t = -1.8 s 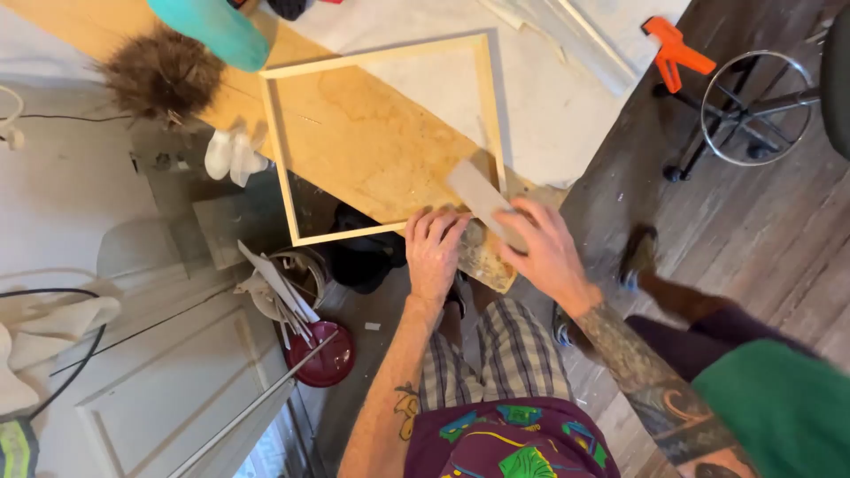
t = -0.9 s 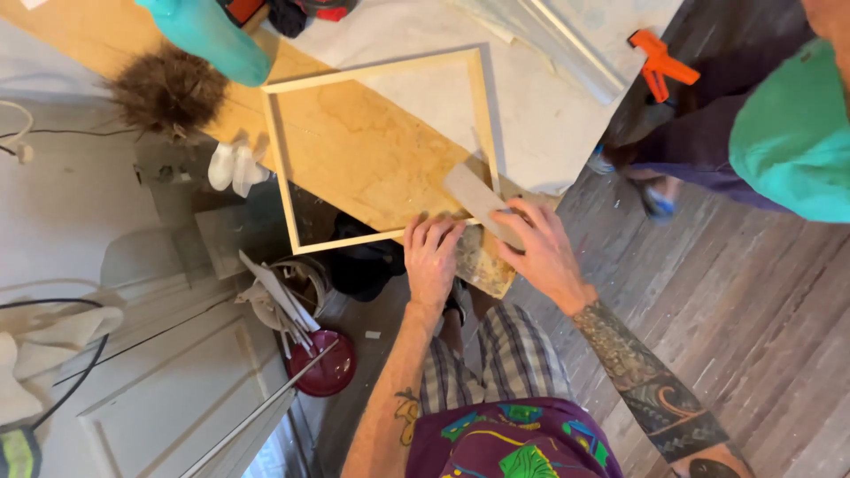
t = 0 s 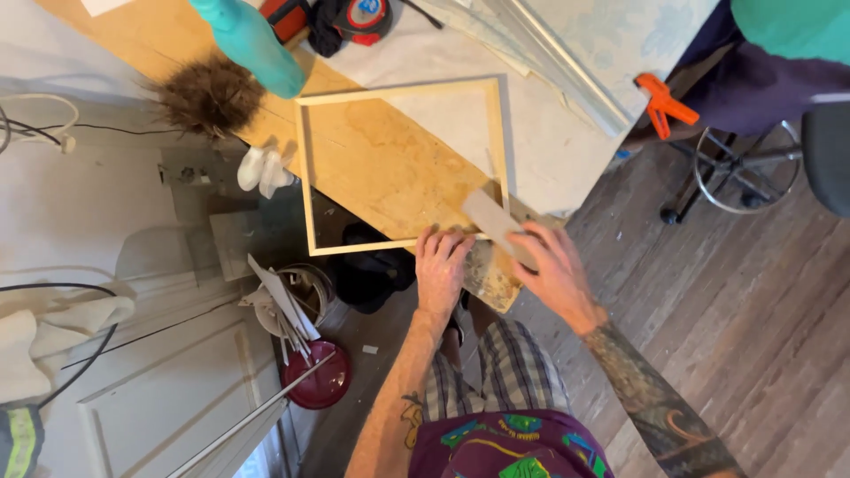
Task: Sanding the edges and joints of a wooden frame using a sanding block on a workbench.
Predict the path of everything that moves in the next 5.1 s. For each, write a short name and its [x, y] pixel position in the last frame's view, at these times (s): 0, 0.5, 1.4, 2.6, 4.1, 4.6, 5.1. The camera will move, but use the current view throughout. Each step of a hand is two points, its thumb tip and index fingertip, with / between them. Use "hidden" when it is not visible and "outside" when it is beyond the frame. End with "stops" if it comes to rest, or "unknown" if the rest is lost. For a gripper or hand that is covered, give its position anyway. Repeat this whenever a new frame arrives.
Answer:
rectangular wooden frame: [404, 166] [407, 167] [404, 163] [403, 162] [422, 131] stops
sanding block: [503, 231] [493, 213] [495, 209] [490, 224] [493, 210] [489, 208] [495, 192]
right hand: [513, 261]/[510, 239] [496, 246]/[495, 224] [500, 239]/[500, 218] [496, 255]/[491, 233] [501, 240]/[500, 217] [497, 238]/[492, 217] [503, 225]/[501, 203]

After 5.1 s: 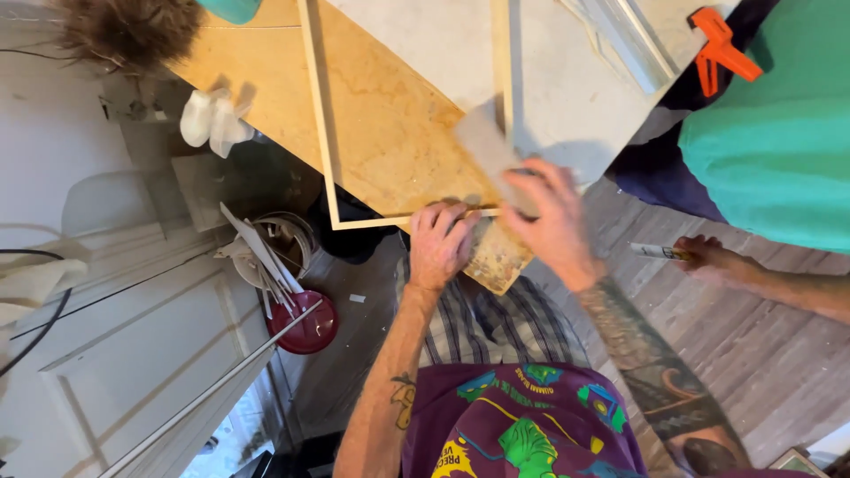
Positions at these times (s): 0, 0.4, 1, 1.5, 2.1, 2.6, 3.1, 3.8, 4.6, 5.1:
sanding block: [498, 163] [495, 197] [505, 199] [488, 192] [497, 198] [491, 181] [514, 172] [492, 181] [519, 185] [494, 196]
right hand: [504, 202]/[504, 177] [502, 229]/[500, 208] [511, 228]/[510, 209] [496, 226]/[494, 204] [505, 231]/[504, 209] [494, 217]/[493, 195] [517, 209]/[522, 184] [494, 218]/[492, 197] [523, 221]/[527, 196] [496, 231]/[496, 207]

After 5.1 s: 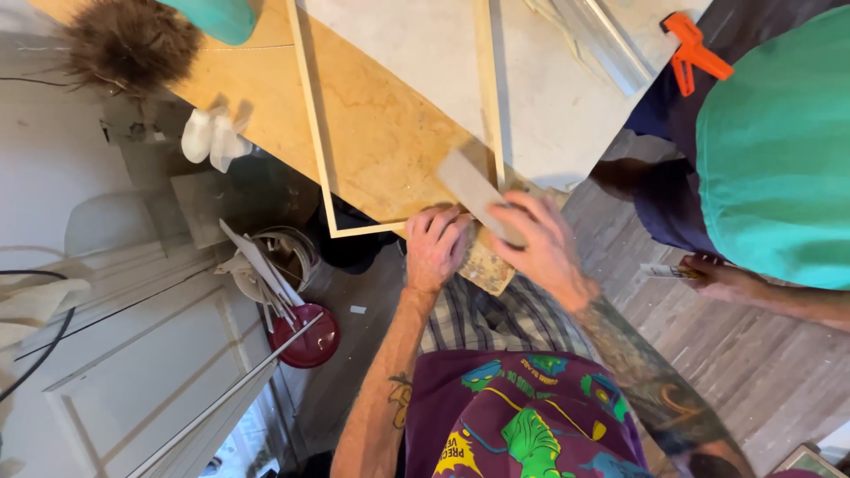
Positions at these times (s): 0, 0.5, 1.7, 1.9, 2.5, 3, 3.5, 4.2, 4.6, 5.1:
sanding block: [485, 200] [487, 176] [490, 177] [509, 193] [510, 191] [486, 206] [490, 176] [485, 207] [515, 190] [579, 219]
left hand: [464, 224]/[470, 218] [461, 223]/[468, 219] [463, 225]/[469, 218] [463, 225]/[469, 219] [464, 223]/[470, 219] [462, 223]/[468, 219] [462, 224]/[469, 218] [461, 225]/[468, 221] [463, 223]/[469, 221] [488, 231]/[503, 204]
right hand: [488, 235]/[487, 211] [490, 212]/[491, 187] [494, 215]/[494, 193] [518, 225]/[516, 203] [515, 223]/[515, 204] [498, 239]/[493, 216] [497, 214]/[496, 189] [490, 239]/[489, 219] [525, 222]/[522, 200] [571, 238]/[586, 209]

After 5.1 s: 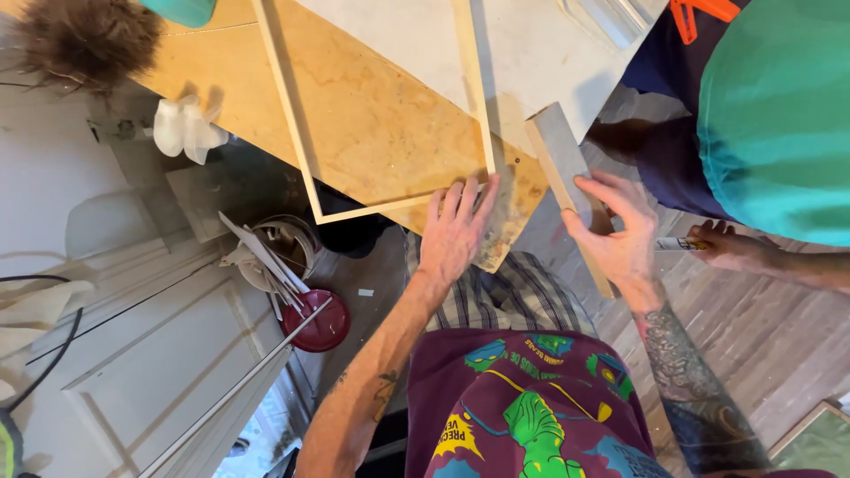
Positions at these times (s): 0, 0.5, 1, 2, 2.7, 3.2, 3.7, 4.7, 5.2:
rectangular wooden frame: [379, 72] [375, 68] [405, 93] [362, 81] stops
sanding block: [572, 190] [564, 194] [607, 168] [493, 152] [476, 140] [490, 125] [502, 129] [467, 152] [488, 126]
left hand: [479, 208]/[493, 179] [504, 141]/[473, 131] [407, 217]/[420, 194] [449, 186]/[459, 173] stops
right hand: [565, 210]/[579, 179] [559, 212]/[571, 184] [604, 195]/[619, 163] [505, 187]/[500, 160] [482, 179]/[478, 151] [493, 166]/[491, 136] [509, 166]/[509, 137] [477, 189]/[470, 165] [495, 166]/[492, 135]

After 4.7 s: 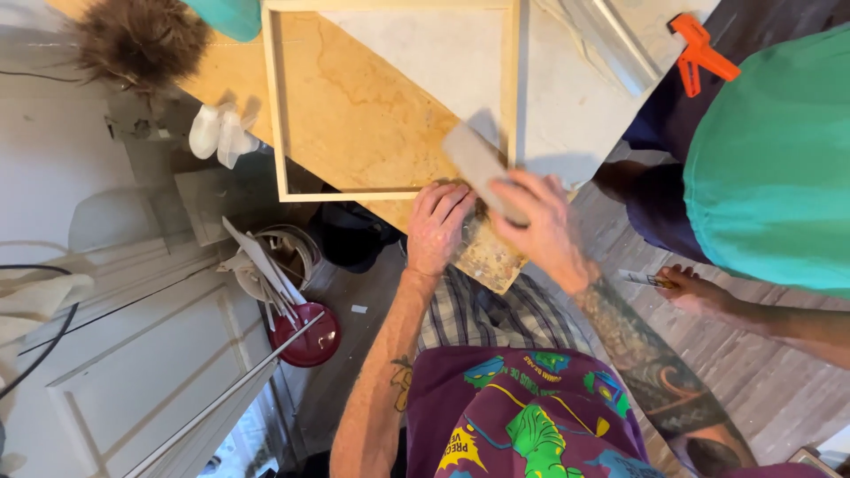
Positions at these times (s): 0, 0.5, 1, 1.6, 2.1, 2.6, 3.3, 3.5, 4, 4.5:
sanding block: [487, 177] [509, 153] [515, 178] [516, 167] [581, 200] [510, 159] [511, 164] [490, 174] [494, 156] [515, 160]
left hand: [467, 207]/[477, 194] [466, 206]/[476, 195] [466, 209]/[476, 196] [468, 207]/[478, 196] [491, 207]/[511, 185] [477, 207]/[483, 191] [473, 212]/[483, 197] stops
right hand: [494, 212]/[489, 188] [512, 191]/[513, 162] [522, 211]/[521, 188] [520, 202]/[520, 176] [570, 218]/[586, 188] [510, 199]/[515, 172] [512, 201]/[520, 175] [494, 213]/[496, 185] [496, 194]/[501, 168] [517, 195]/[523, 169]

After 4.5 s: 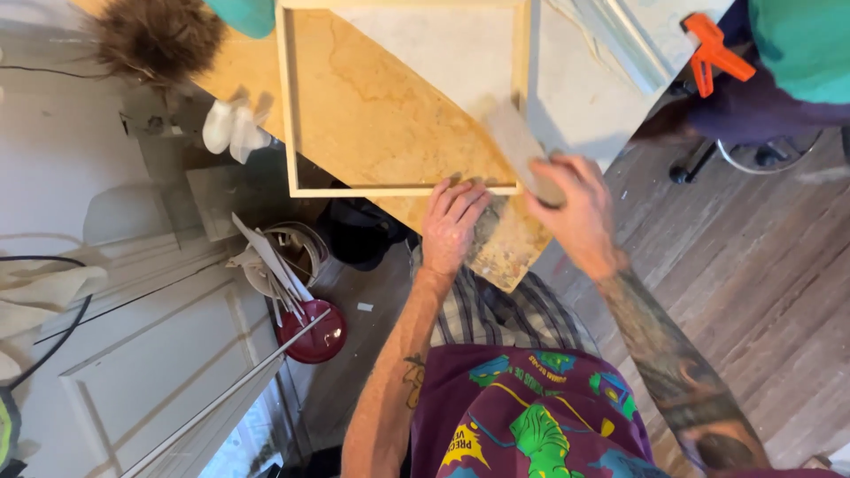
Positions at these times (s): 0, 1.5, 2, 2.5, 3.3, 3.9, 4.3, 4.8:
sanding block: [525, 157] [502, 159] [509, 161] [511, 161] [577, 224] [495, 151] [507, 167] [504, 165]
right hand: [526, 192]/[533, 166] [504, 195]/[508, 171] [510, 195]/[514, 171] [510, 198]/[515, 175] [566, 243]/[581, 217] [509, 197]/[503, 173] [522, 210]/[518, 186] [517, 211]/[513, 184]

